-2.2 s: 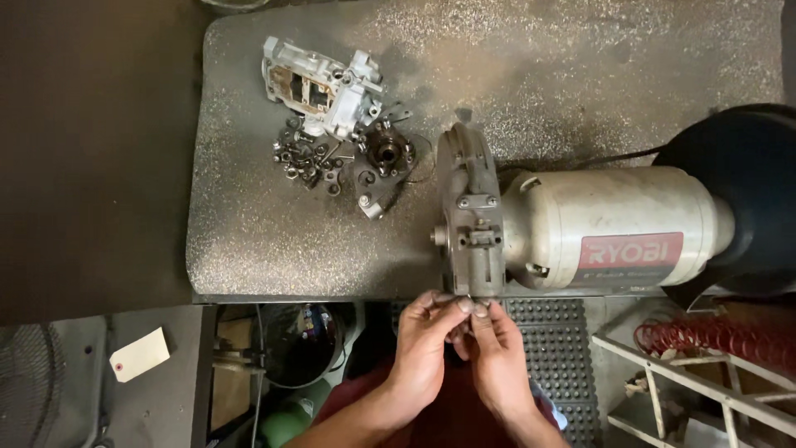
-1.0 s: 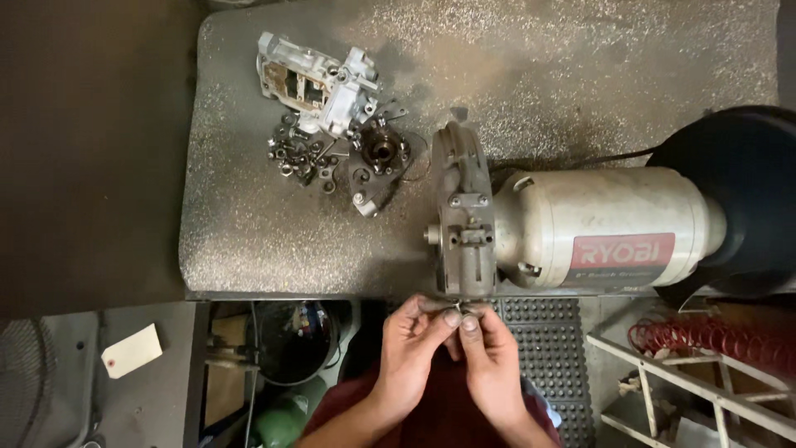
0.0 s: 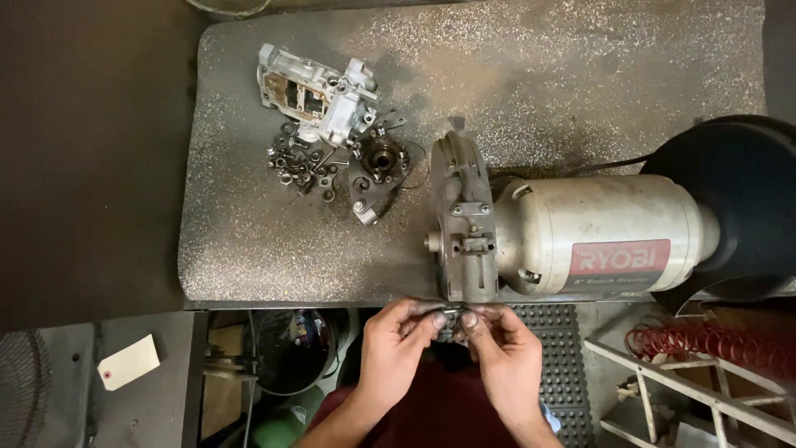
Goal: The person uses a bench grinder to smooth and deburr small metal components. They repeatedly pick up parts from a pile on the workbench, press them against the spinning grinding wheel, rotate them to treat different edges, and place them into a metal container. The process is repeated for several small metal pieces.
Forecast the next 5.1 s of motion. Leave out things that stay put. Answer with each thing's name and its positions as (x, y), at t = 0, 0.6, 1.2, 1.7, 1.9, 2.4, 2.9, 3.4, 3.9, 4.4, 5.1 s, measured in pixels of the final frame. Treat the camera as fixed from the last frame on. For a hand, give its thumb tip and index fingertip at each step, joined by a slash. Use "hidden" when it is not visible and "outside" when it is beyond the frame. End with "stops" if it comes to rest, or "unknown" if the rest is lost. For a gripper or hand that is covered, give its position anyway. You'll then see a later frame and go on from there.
right hand: (467, 317)/(468, 321) (467, 307)/(466, 326) (454, 330)/(447, 330) (449, 334)/(450, 321) (450, 327)/(444, 342) (452, 310)/(449, 323) (454, 318)/(452, 322) (450, 318)/(454, 321) (453, 314)/(450, 317) (447, 318)/(447, 316) (450, 325)/(451, 322)

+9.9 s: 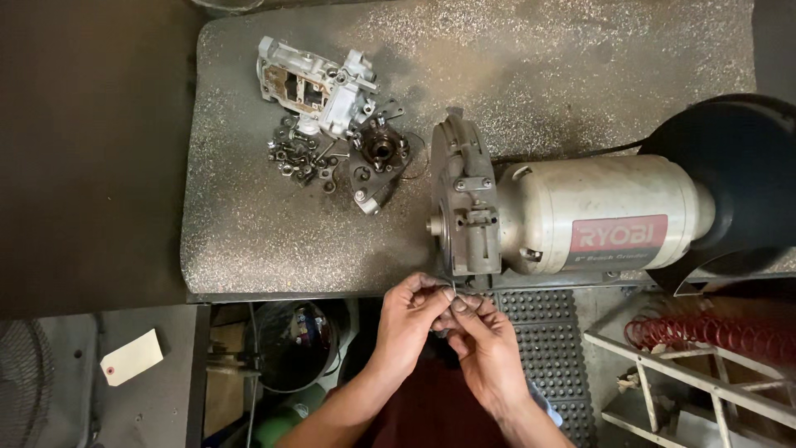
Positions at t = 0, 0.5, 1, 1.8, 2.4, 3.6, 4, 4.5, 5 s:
small flanged metal fitting: (453, 294) (437, 295) (303, 322) (53, 381) outside hidden hidden hidden hidden
left hand: (451, 293)/(442, 295) (432, 299)/(431, 287) (284, 320)/(285, 305) outside outside (223, 270)/(233, 258) (275, 178)/(272, 169) (331, 126)/(319, 104) (286, 186)/(290, 181)
right hand: (454, 307)/(455, 305) (433, 305)/(440, 303) (308, 318)/(308, 300) (114, 360)/(119, 364) outside (300, 280)/(296, 266) (368, 287)/(362, 281) (375, 290)/(369, 285) (355, 288)/(350, 284)

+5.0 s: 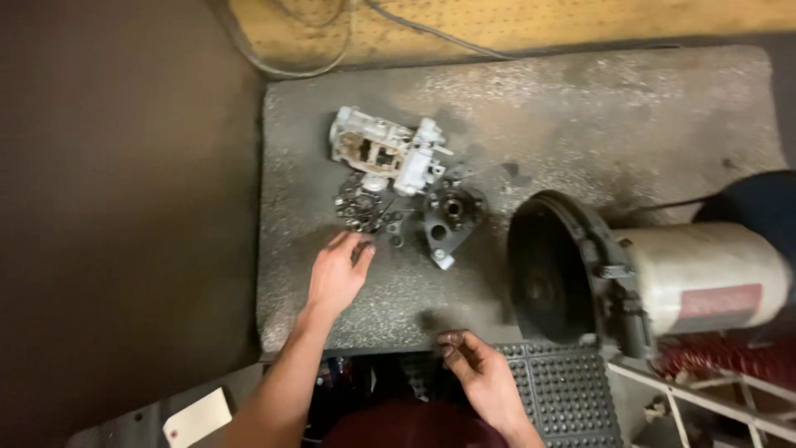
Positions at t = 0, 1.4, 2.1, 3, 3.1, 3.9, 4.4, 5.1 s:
round metal fitting with center hole: (364, 244) (414, 335) (419, 371) (338, 390) (334, 386) outside outside hidden
left hand: (369, 248)/(369, 242) (398, 348)/(401, 339) (410, 386)/(407, 375) (322, 402)/(319, 386) (317, 399)/(310, 392) outside outside outside
right hand: (445, 348)/(436, 343) (422, 349)/(419, 331) (429, 382)/(428, 366) (363, 392)/(353, 372) (356, 385)/(347, 369) outside outside outside

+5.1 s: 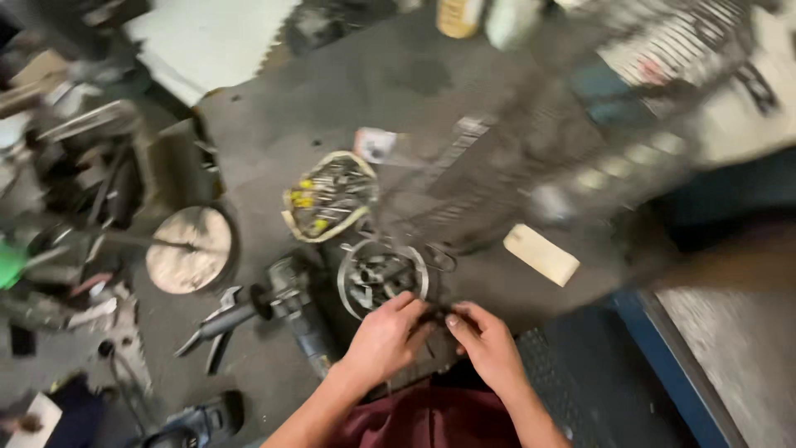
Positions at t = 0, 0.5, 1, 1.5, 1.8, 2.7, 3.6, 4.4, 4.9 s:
left hand: (430, 326)/(423, 319) (621, 384)/(624, 376) outside outside outside outside outside outside outside
right hand: (450, 318)/(443, 314) (637, 377)/(623, 361) outside outside outside outside outside outside outside

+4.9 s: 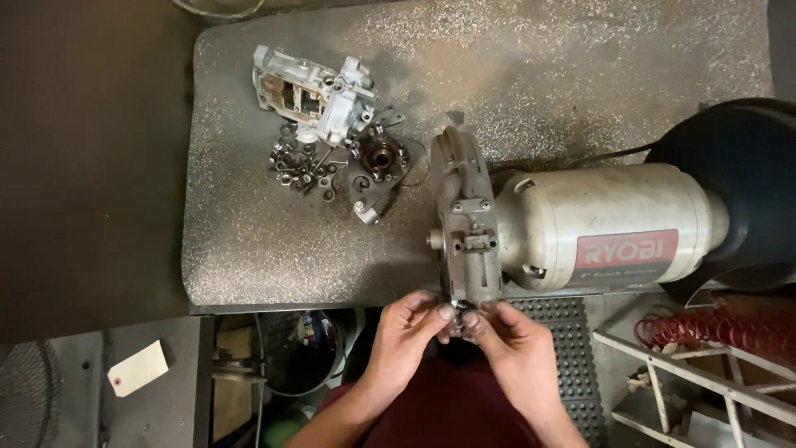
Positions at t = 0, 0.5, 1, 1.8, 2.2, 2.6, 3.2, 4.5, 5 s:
right hand: (469, 320)/(468, 320) (474, 309)/(470, 332) (478, 300)/(468, 331) (473, 314)/(474, 325) (478, 306)/(476, 331) (479, 300)/(471, 333) (472, 317)/(473, 310) stops

